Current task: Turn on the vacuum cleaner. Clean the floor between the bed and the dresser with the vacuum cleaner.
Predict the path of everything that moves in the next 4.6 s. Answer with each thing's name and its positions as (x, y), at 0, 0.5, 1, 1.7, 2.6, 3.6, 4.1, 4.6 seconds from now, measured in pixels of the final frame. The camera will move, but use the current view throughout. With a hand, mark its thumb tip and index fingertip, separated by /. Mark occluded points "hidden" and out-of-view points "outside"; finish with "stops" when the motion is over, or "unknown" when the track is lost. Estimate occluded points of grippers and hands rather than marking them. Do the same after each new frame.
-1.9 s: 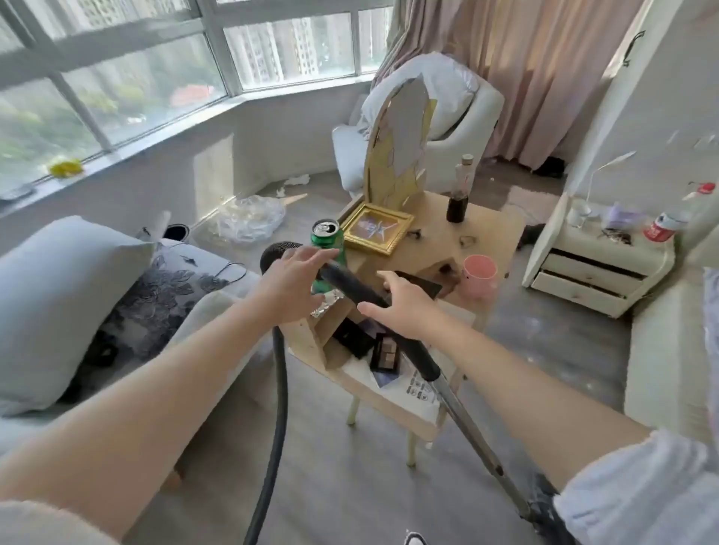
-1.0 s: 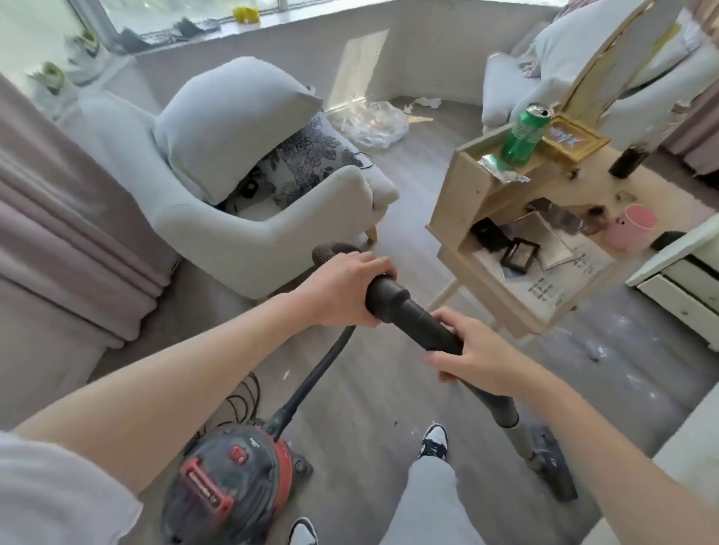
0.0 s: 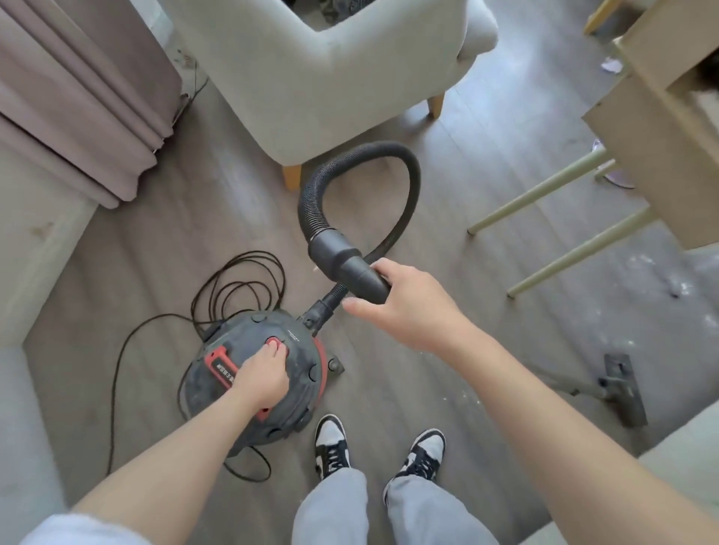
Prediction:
vacuum cleaner wand with black handle and floor nozzle: (371, 285) (401, 301) outside outside outside outside outside outside
left hand: (280, 368)/(280, 345) (291, 291)/(289, 271) outside unknown
right hand: (346, 298)/(369, 287) (380, 321)/(405, 305) outside outside outside outside outside outside

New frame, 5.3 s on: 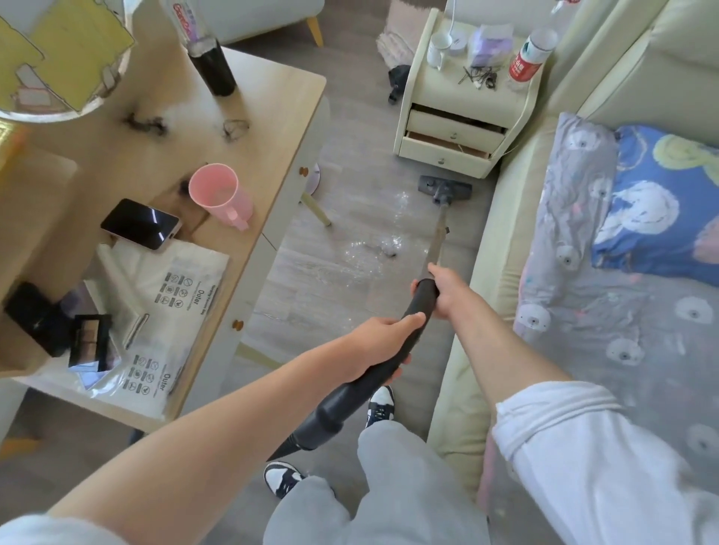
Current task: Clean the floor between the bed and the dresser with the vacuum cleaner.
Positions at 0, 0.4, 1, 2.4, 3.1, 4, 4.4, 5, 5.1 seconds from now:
vacuum cleaner wand with black handle and floor nozzle: (425, 294) (471, 289) (427, 337) (387, 303) (252, 488) (360, 420) outside (391, 374) (394, 365)
left hand: (422, 316)/(413, 344) (476, 307)/(461, 333) (421, 365)/(413, 394) (391, 319)/(388, 346) outside (378, 466)/(374, 512) outside (396, 405)/(385, 432) (400, 394)/(388, 422)
right hand: (421, 265)/(419, 279) (469, 261)/(463, 276) (427, 301)/(428, 316) (385, 272)/(381, 286) (266, 423)/(260, 445) (351, 372)/(351, 383) (348, 479)/(346, 501) (395, 336)/(386, 349) (398, 331)/(391, 341)

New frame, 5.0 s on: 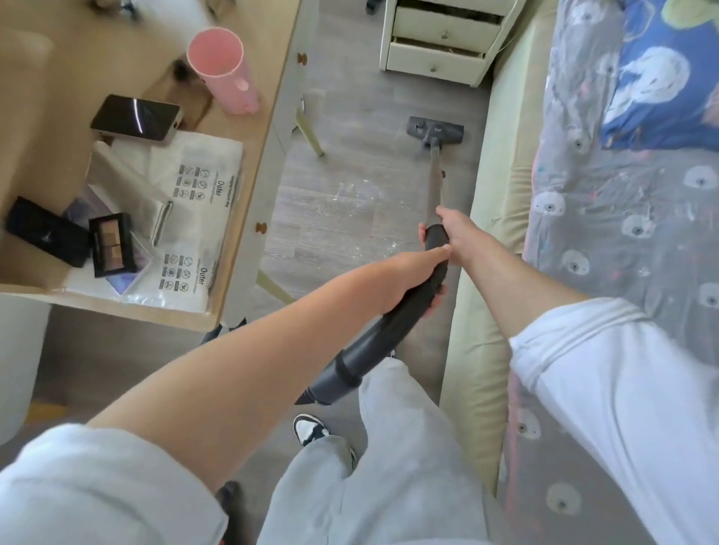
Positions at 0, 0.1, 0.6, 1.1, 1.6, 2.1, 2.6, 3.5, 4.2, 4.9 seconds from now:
vacuum cleaner wand with black handle and floor nozzle: (436, 236) (437, 229) (391, 368) (432, 314) (457, 235) (360, 431) (324, 417) (253, 498) (293, 420) (311, 439)
left hand: (453, 251)/(443, 281) (453, 243)/(444, 274) (395, 405)/(380, 443) (443, 340)/(431, 367) (464, 245)/(454, 276) (350, 474)/(338, 516) (313, 458)/(306, 495) outside (297, 463)/(299, 505) (316, 501)/(312, 514)
right hand: (430, 209)/(423, 223) (432, 204)/(426, 217) (393, 325)/(388, 340) (429, 276)/(430, 291) (453, 212)/(449, 223) (367, 385)/(361, 390) (323, 370)/(330, 376) (252, 436)/(263, 434) (280, 376)/(288, 380) (304, 391)/(308, 401)

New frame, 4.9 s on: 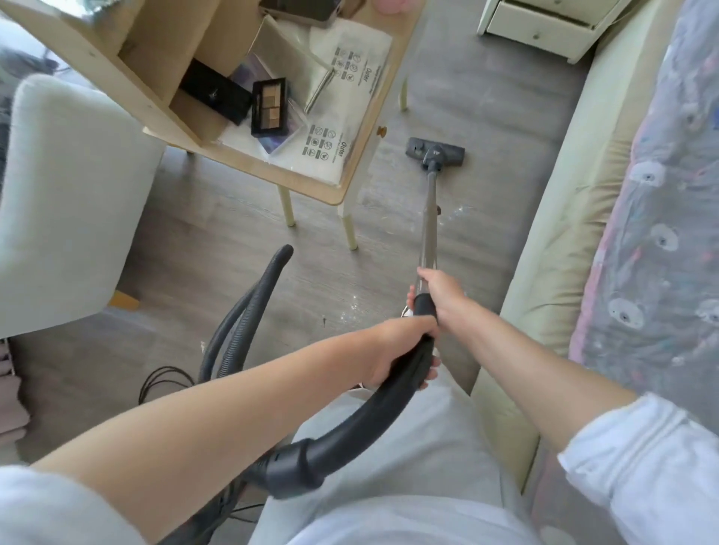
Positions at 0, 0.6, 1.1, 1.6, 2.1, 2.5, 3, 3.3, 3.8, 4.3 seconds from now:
vacuum cleaner wand with black handle and floor nozzle: (425, 303) (442, 297) (387, 327) (505, 157) (495, 161) (486, 179) (496, 154) (414, 255) (346, 407) (434, 303)
left hand: (438, 341)/(433, 352) (438, 316)/(423, 346) (371, 354)/(354, 390) (514, 156)/(504, 192) (510, 160)/(501, 199) (498, 181)/(495, 219) (509, 159)/(502, 188) (414, 266)/(403, 303) (336, 452)/(318, 500) (443, 325)/(429, 359)
right hand: (412, 273)/(415, 282) (437, 266)/(438, 275) (388, 299)/(390, 307) (496, 143)/(494, 150) (480, 146)/(478, 155) (467, 164)/(469, 175) (483, 139)/(483, 146) (408, 227)/(407, 239) (347, 358)/(350, 371) (428, 266)/(429, 276)

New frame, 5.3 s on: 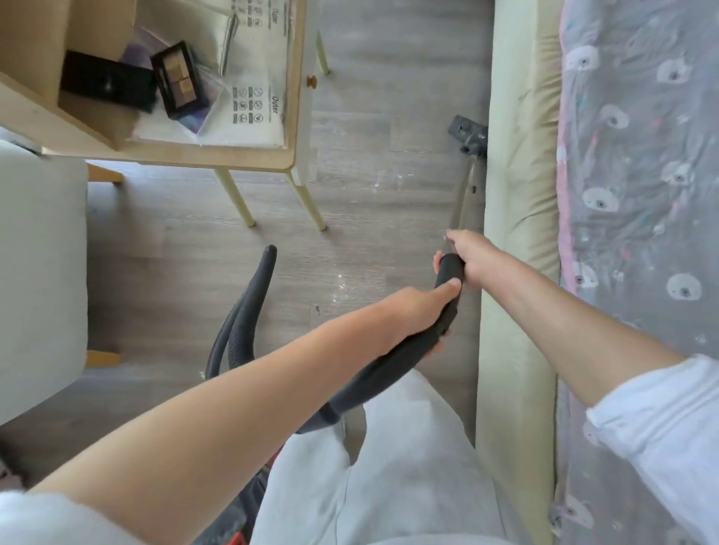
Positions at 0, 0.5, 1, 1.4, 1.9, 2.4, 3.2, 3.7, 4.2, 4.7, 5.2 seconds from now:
vacuum cleaner wand with black handle and floor nozzle: (451, 267) (466, 221) (444, 433) (416, 507) (401, 487) (422, 392) (255, 476) (345, 297) (263, 478) (292, 389) (236, 494)
left hand: (460, 282)/(450, 322) (477, 233)/(470, 269) (459, 485)/(432, 529) outside outside (434, 433)/(423, 478) outside (346, 325)/(343, 357) outside (285, 432)/(288, 470) outside
right hand: (442, 235)/(445, 247) (453, 194)/(457, 203) (436, 372)/(438, 388) (415, 433)/(411, 451) (399, 422)/(394, 429) (414, 337)/(414, 346) (266, 409)/(270, 418) (337, 260)/(341, 268) (262, 411)/(268, 419) (288, 340)/(293, 348) (254, 423)/(254, 436)

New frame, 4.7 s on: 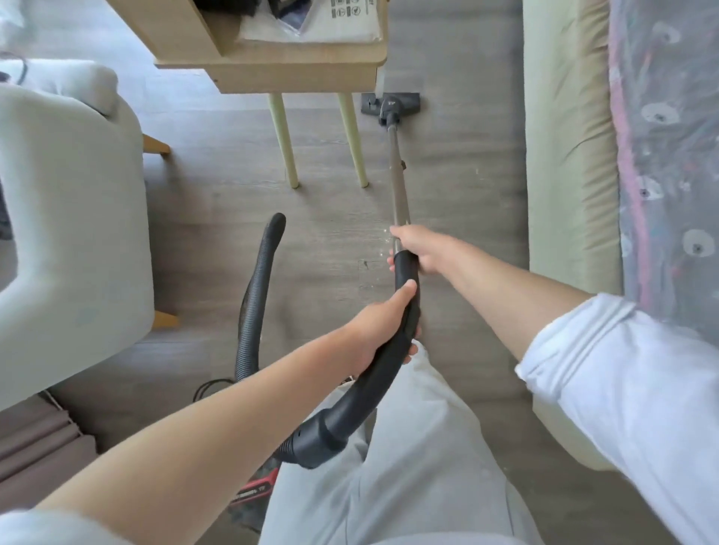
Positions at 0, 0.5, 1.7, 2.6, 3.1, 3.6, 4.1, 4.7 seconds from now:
vacuum cleaner wand with black handle and floor nozzle: (406, 265) (376, 345) (477, 244) (242, 259) (217, 319) (228, 405) (324, 428) (144, 366)
left hand: (419, 284)/(422, 323) (370, 375)/(363, 425) (441, 289)/(389, 315) (87, 277)/(34, 294) (36, 335)/outside (99, 430)/(94, 423) (283, 474)/(254, 469) (50, 383)/(22, 373)
right hand: (388, 233)/(390, 243) (372, 299)/(372, 312) (477, 209)/(476, 223) (303, 232)/(303, 243) (294, 290)/(289, 294) (298, 383)/(289, 380) (373, 400)/(360, 403) (216, 352)/(213, 347)

